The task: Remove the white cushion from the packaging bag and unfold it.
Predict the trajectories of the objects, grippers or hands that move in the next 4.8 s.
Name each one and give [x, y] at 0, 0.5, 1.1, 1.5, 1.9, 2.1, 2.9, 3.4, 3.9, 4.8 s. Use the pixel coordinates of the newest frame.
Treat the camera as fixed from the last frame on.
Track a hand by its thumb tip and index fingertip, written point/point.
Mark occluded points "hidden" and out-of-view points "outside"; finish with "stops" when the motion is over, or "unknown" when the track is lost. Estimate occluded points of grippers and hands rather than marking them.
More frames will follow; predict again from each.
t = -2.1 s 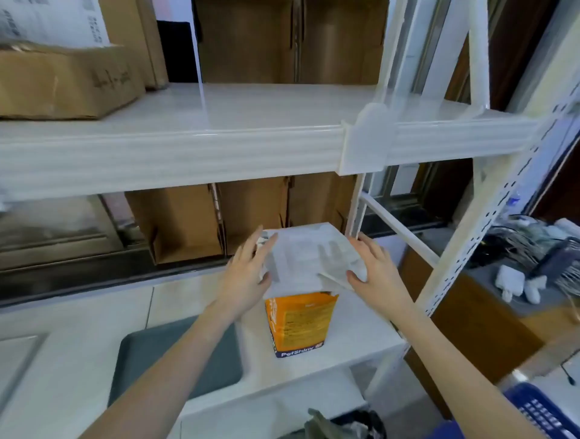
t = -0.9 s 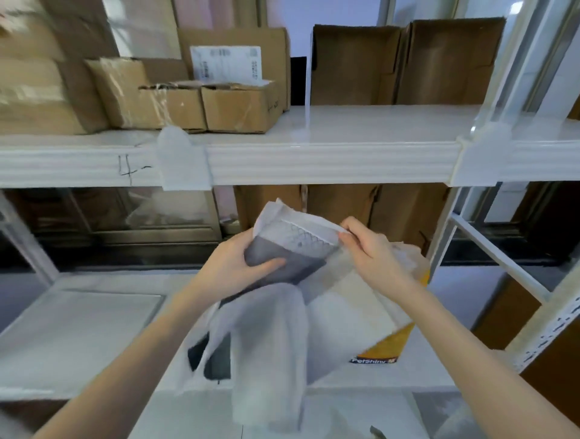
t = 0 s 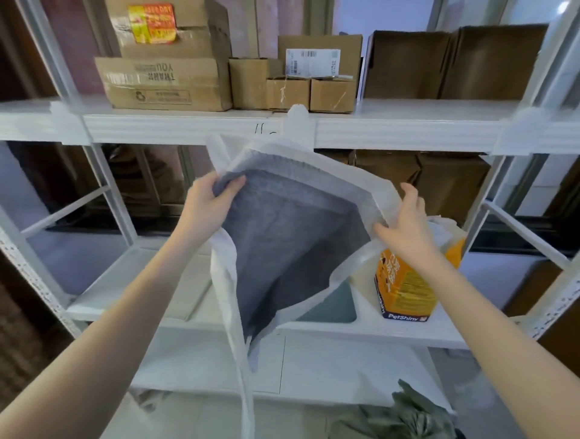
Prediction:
white cushion pad with grey lining: [290, 240] [279, 250] [316, 247] [317, 266] [324, 269] [326, 264] [313, 250] [313, 294] [313, 266] [311, 264]
left hand: [243, 175]/[239, 193] [239, 171]/[236, 179] [307, 180]/[287, 160] [304, 203]/[295, 201] [272, 239]/[271, 262] [298, 294]/[284, 285] [261, 236]/[259, 224] [230, 222]/[228, 225] [210, 216]/[227, 207] [227, 237]/[236, 221]
right hand: [371, 224]/[400, 182] [350, 225]/[344, 226] [294, 258]/[326, 190] [345, 235]/[340, 225] [364, 213]/[365, 222] [371, 203]/[365, 203] [406, 222]/[395, 214] [406, 240]/[397, 239] [434, 227]/[404, 226] [432, 210]/[406, 198]

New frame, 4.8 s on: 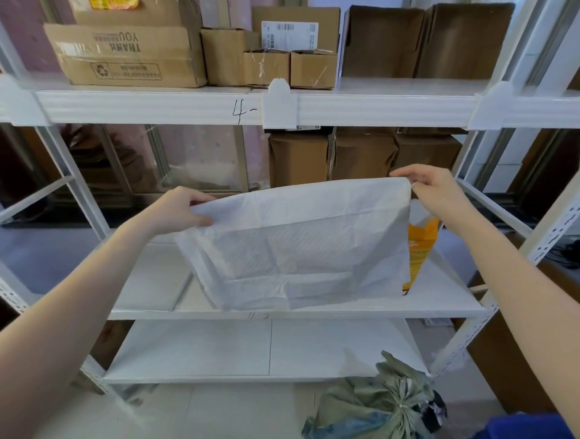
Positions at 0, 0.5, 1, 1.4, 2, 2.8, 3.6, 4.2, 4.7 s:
white cushion pad with grey lining: [299, 244] [290, 249] [324, 262] [317, 271] [265, 256] [277, 268] [296, 244] [297, 265] [272, 266]
left hand: [210, 221]/[219, 205] [215, 209]/[210, 208] [283, 240]/[278, 237] [305, 220]/[293, 231] [276, 178]/[272, 123] [297, 207]/[309, 161] [253, 211]/[270, 188] [302, 197]/[301, 201] [229, 186]/[230, 195]
right hand: [416, 185]/[390, 174] [367, 199]/[374, 201] [357, 156]/[356, 161] [364, 152]/[359, 154] [323, 240]/[336, 219] [291, 227]/[283, 218] [318, 207]/[321, 183] [305, 193]/[314, 162] [336, 264]/[338, 259]

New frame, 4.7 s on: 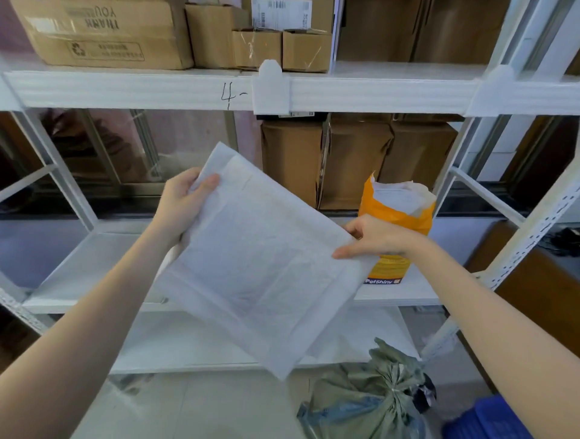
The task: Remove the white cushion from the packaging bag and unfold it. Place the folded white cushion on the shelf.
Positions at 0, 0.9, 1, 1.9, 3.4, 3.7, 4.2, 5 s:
white cushion pad with grey lining: [265, 258] [303, 245] [307, 249] [293, 259] [290, 259] [289, 253] stops
left hand: [218, 175]/[220, 184] [256, 218]/[247, 217] [260, 230]/[259, 229] [257, 262]/[256, 254] [284, 265]/[278, 249] [286, 233]/[280, 211] [277, 173]/[272, 131] [212, 14]/outside
right hand: [331, 254]/[332, 249] [341, 221]/[354, 200] [344, 220]/[351, 211] [330, 254]/[319, 255] [298, 264]/[298, 244] [300, 232]/[301, 208] [292, 172]/[286, 133] [221, 7]/outside

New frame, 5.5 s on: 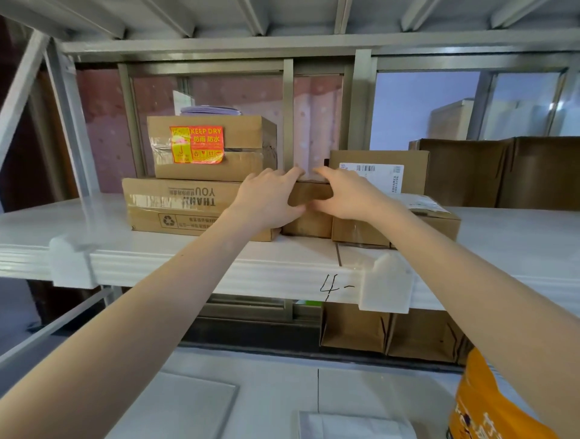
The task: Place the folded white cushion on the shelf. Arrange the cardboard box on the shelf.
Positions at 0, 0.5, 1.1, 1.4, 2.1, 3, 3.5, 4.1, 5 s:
plain brown cardboard box: [306, 208] [331, 173] [465, 197] outside outside outside outside outside outside
left hand: [307, 199]/[302, 164] [323, 178]/[328, 119] [435, 192]/[413, 89] [576, 290]/[507, 156] outside/[432, 382] outside/[360, 436] outside [374, 418]/[366, 372] [485, 312]/[459, 247]
right hand: [309, 200]/[308, 175] [306, 161]/[333, 133] [462, 157]/[466, 130] outside/[577, 221] outside/[433, 378] outside outside [404, 416]/[388, 379] [513, 290]/[488, 238]

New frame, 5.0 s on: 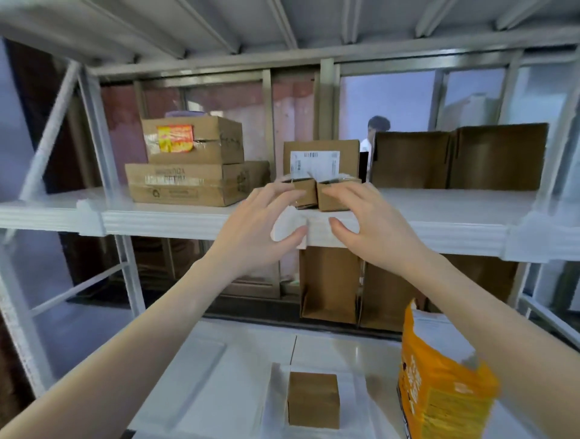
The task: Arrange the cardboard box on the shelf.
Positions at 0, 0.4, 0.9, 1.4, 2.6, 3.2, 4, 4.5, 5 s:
stack of KEEP DRY and THANK YOU boxes: [188, 163] [188, 163] [188, 163] [188, 163] [212, 169] [162, 169] [155, 169] [126, 170] [126, 170]
left hand: [306, 226]/[304, 193] [307, 194]/[298, 163] [238, 185]/[230, 150] [167, 182]/[152, 147] [146, 188]/[132, 160] [78, 187]/[66, 162] [61, 180]/[50, 147] [136, 160]/[130, 122] [255, 187]/[255, 153]
right hand: [330, 216]/[322, 187] [318, 194]/[320, 162] [236, 182]/[244, 145] [179, 182]/[204, 145] [165, 189]/[194, 164] [93, 187]/[122, 165] [79, 182]/[103, 156] [146, 161]/[161, 125] [251, 174]/[272, 141]

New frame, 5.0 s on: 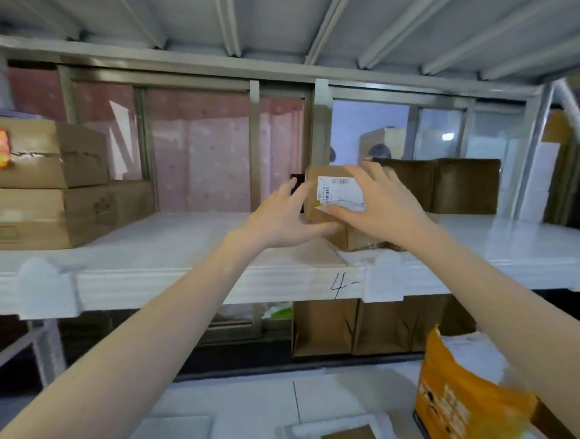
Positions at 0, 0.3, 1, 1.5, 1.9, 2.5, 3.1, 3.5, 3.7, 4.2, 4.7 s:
small taped cardboard box: [349, 230] [363, 229] [326, 206] [175, 204] [121, 223] [121, 219] [121, 219] [121, 219] [121, 219] [121, 219] hidden
small taped cardboard box: [407, 229] [410, 230] [371, 199] [232, 184] [170, 192] [164, 219] [178, 219] stops
left hand: [339, 223]/[319, 178] [390, 237]/[364, 193] [348, 219]/[346, 186] [190, 214]/[192, 182] [129, 234]/[141, 202] [144, 214]/[140, 170] [284, 183]/[272, 139] [339, 193]/[328, 153] [341, 198]/[330, 159] [327, 199]/[316, 166] unknown
right hand: [327, 206]/[344, 165] [383, 209]/[390, 182] [364, 203]/[375, 179] [223, 186]/[242, 166] [149, 193]/[178, 177] [134, 220]/[173, 191] [294, 193]/[308, 151] [357, 199]/[360, 159] [356, 202]/[358, 164] [351, 197]/[357, 167] unknown

